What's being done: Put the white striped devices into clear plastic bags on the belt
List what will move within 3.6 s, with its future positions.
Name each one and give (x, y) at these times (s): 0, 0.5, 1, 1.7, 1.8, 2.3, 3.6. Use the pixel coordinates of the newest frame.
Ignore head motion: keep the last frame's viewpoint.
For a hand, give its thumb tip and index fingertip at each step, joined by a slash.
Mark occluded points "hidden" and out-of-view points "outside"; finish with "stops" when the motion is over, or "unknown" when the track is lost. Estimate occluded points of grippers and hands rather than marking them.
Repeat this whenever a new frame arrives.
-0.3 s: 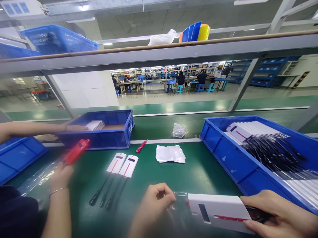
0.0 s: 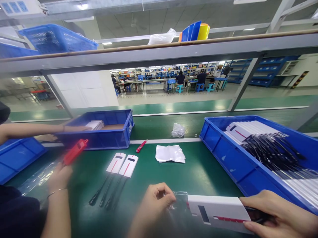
white device with red stripe and black cable: hidden hidden (197, 162) (179, 166) (184, 164) (174, 165) (173, 162)
clear plastic bag: (180, 207) (179, 205) (182, 197) (179, 196) (178, 195) (179, 200) (176, 206)
left hand: (177, 195)/(173, 202) (178, 197)/(175, 204) (174, 184)/(171, 193) (174, 186)/(170, 195) (171, 183)/(168, 194) (177, 188)/(171, 199) (177, 191)/(174, 190)

